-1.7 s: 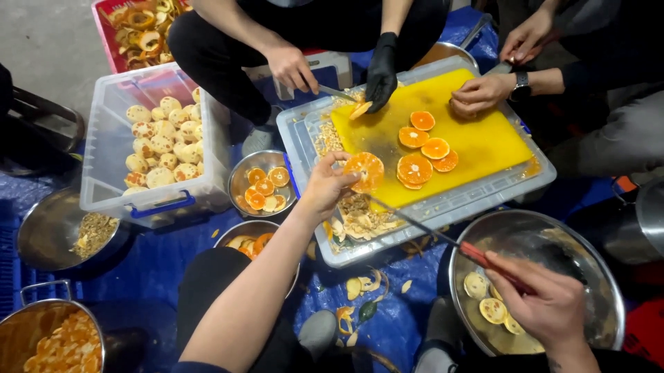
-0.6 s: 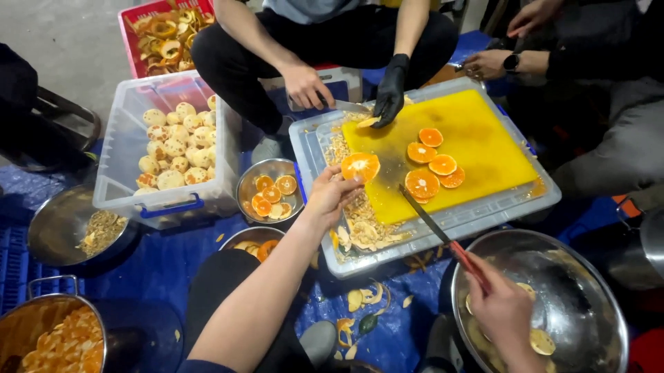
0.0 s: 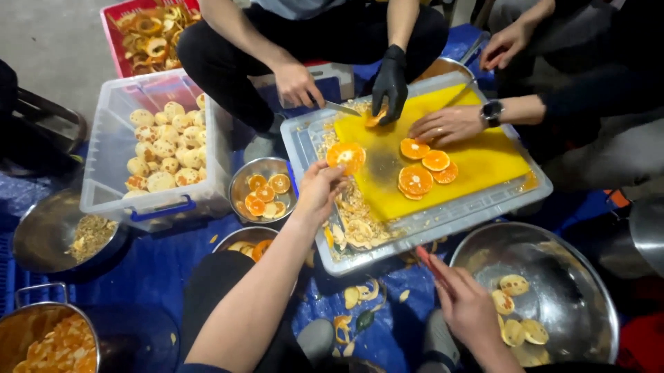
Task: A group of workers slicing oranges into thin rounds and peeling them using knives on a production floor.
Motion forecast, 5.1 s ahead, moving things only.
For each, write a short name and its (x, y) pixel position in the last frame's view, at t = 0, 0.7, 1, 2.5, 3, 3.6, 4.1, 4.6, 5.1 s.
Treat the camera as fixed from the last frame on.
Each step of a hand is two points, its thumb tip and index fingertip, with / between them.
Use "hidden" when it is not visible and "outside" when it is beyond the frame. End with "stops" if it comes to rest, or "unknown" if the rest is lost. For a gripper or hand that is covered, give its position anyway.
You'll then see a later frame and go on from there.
red-handled knife: (411, 242) (401, 227) (413, 241) (442, 233) (437, 224) (435, 228) (436, 230) (443, 233) (444, 226)
peeled orange slice: (345, 157) (328, 156) (335, 166) (355, 182) (351, 172) (361, 172) (362, 186) (355, 180) (354, 175)
left hand: (342, 168)/(334, 164) (333, 168)/(326, 149) (340, 174)/(332, 162) (356, 188)/(349, 176) (353, 183)/(341, 172) (360, 190)/(352, 175) (358, 201)/(353, 184) (350, 186)/(348, 181) (357, 187)/(344, 176)
right hand: (440, 285)/(435, 257) (436, 252)/(423, 232) (452, 266)/(445, 244) (485, 258)/(480, 238) (475, 256)/(476, 232) (471, 257)/(472, 237) (473, 261)/(473, 237) (481, 264)/(483, 240) (479, 260)/(481, 236)

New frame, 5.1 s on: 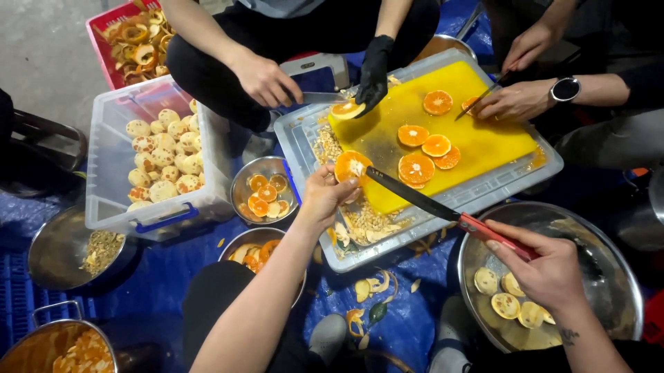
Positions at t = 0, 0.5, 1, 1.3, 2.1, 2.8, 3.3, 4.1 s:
red-handled knife: (450, 214) (451, 216) (454, 220) (455, 223) (445, 225) (408, 234) (418, 239) (439, 241)
peeled orange slice: (353, 169) (354, 165) (362, 166) (362, 169) (361, 182) (337, 185) (348, 189) (360, 198)
left hand: (357, 182)/(343, 171) (358, 177)/(343, 169) (367, 182)/(354, 170) (359, 185)/(352, 171) (354, 184)/(352, 171) (332, 188)/(327, 176) (341, 191)/(340, 179) (355, 202)/(353, 182)
right hand: (490, 248)/(490, 222) (489, 250)/(491, 225) (494, 254)/(492, 230) (500, 253)/(497, 229) (482, 253)/(482, 234) (435, 276)/(440, 252) (449, 276)/(455, 253) (483, 274)/(482, 249)

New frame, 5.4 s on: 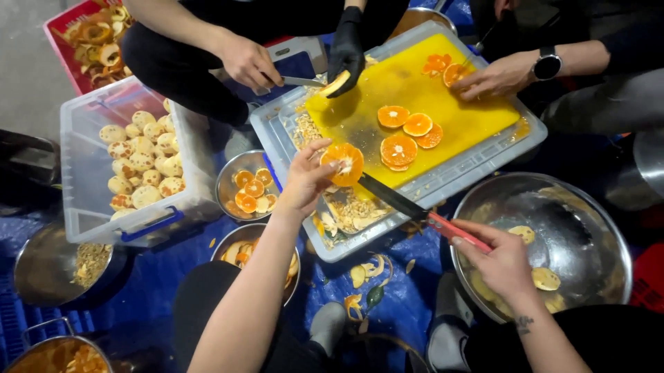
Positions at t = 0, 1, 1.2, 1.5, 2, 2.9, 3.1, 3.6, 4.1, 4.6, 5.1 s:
red-handled knife: (421, 214) (423, 207) (418, 202) (389, 216) (379, 214) (385, 211) (385, 210) (381, 215) (393, 210) (394, 210) (400, 217)
peeled orange slice: (342, 165) (318, 174) (314, 176) (309, 168) (314, 158) (319, 162) (323, 159) (319, 159) (338, 162) (420, 104) (435, 92)
left hand: (337, 166)/(329, 141) (319, 168)/(309, 164) (319, 169)/(309, 161) (318, 164)/(304, 155) (319, 157)/(309, 149) (327, 158)/(322, 150) (324, 158)/(325, 148) (330, 156)/(324, 148) (339, 160)/(327, 154) (388, 112)/(384, 106) (412, 164)/(395, 141)
right hand: (455, 243)/(455, 222) (459, 237)/(455, 219) (447, 242)/(442, 216) (421, 255)/(410, 225) (409, 257)/(402, 226) (417, 251)/(409, 223) (419, 251)/(410, 223) (415, 256)/(406, 228) (425, 252)/(418, 223) (428, 251)/(419, 223) (431, 254)/(422, 231)

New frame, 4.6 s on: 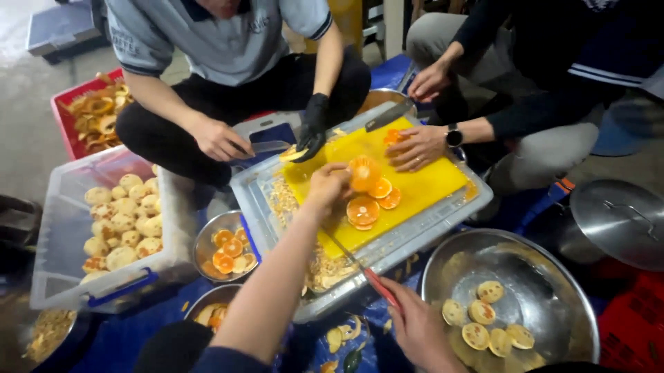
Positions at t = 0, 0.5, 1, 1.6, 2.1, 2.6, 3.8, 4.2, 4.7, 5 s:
red-handled knife: (359, 265) (365, 272) (370, 271) (390, 264) (377, 265) (384, 264) (379, 268) stops
peeled orange slice: (363, 173) (374, 163) (374, 163) (374, 163) (374, 163) (374, 163) (374, 163) (374, 163) hidden hidden
peeled orange slice: (363, 210) (370, 207) (364, 217) (296, 222) (299, 229) (304, 226) (300, 223) (301, 224) (308, 219) (308, 219)
left hand: (351, 176)/(348, 170) (375, 221)/(360, 201) (360, 211)/(352, 207) (293, 227)/(286, 216) (301, 227)/(297, 218) (306, 225)/(302, 219) (300, 220)/(292, 219) (299, 219)/(289, 217) (302, 216)/(300, 212) (299, 220)/(297, 211)
right hand: (391, 306)/(382, 277) (396, 309)/(387, 286) (402, 307)/(394, 281) (420, 296)/(422, 271) (405, 298)/(406, 272) (413, 297)/(414, 270) (409, 300)/(406, 275) stops

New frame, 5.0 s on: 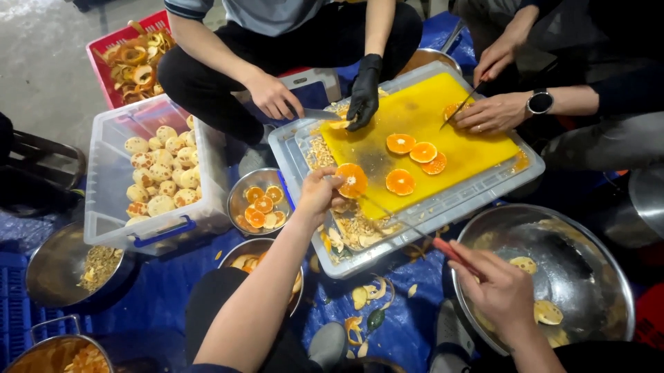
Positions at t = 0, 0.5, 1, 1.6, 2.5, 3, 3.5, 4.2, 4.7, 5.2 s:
red-handled knife: (423, 234) (428, 238) (437, 234) (435, 230) (445, 230) (439, 231) (423, 234) (423, 232) (427, 230) (433, 235)
peeled orange slice: (351, 180) (364, 199) (363, 194) (360, 179) (367, 197) (360, 208) (351, 196) (354, 193) stops
left hand: (340, 180)/(339, 172) (355, 204)/(368, 182) (359, 194)/(359, 193) (356, 185)/(355, 178) (373, 211)/(368, 199) (362, 205)/(359, 196) (349, 194)/(346, 180) (353, 190)/(347, 179) (352, 185)/(344, 178) (360, 187)/(353, 181)
right hand: (452, 265)/(452, 245) (456, 268)/(458, 248) (461, 265)/(464, 245) (463, 263)/(467, 238) (471, 263)/(476, 243) (466, 263)/(470, 242) (451, 266)/(455, 243) (451, 266)/(455, 242) (456, 265)/(460, 240) (465, 266)/(463, 246)

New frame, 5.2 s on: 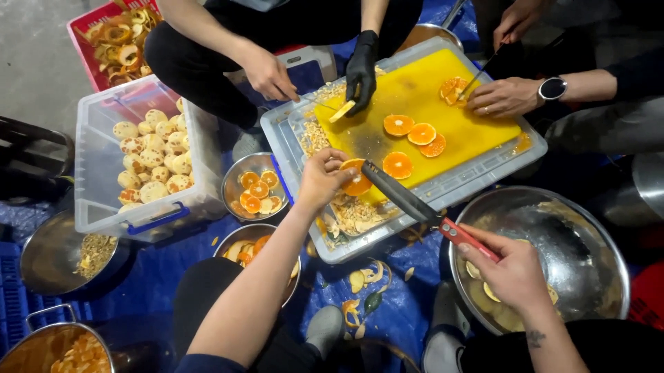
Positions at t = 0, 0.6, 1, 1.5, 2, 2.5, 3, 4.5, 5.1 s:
peeled orange slice: (355, 176) (354, 180) (351, 189) (346, 186) (345, 181) (347, 194) hidden (352, 158) (352, 160)
left hand: (357, 170)/(349, 163) (356, 172)/(351, 165) (349, 181)/(352, 171) (337, 178)/(342, 167) (335, 178)/(339, 166) (345, 188)/(345, 183) (488, 195)/(493, 179) (356, 178)/(345, 161) (353, 167)/(349, 157)

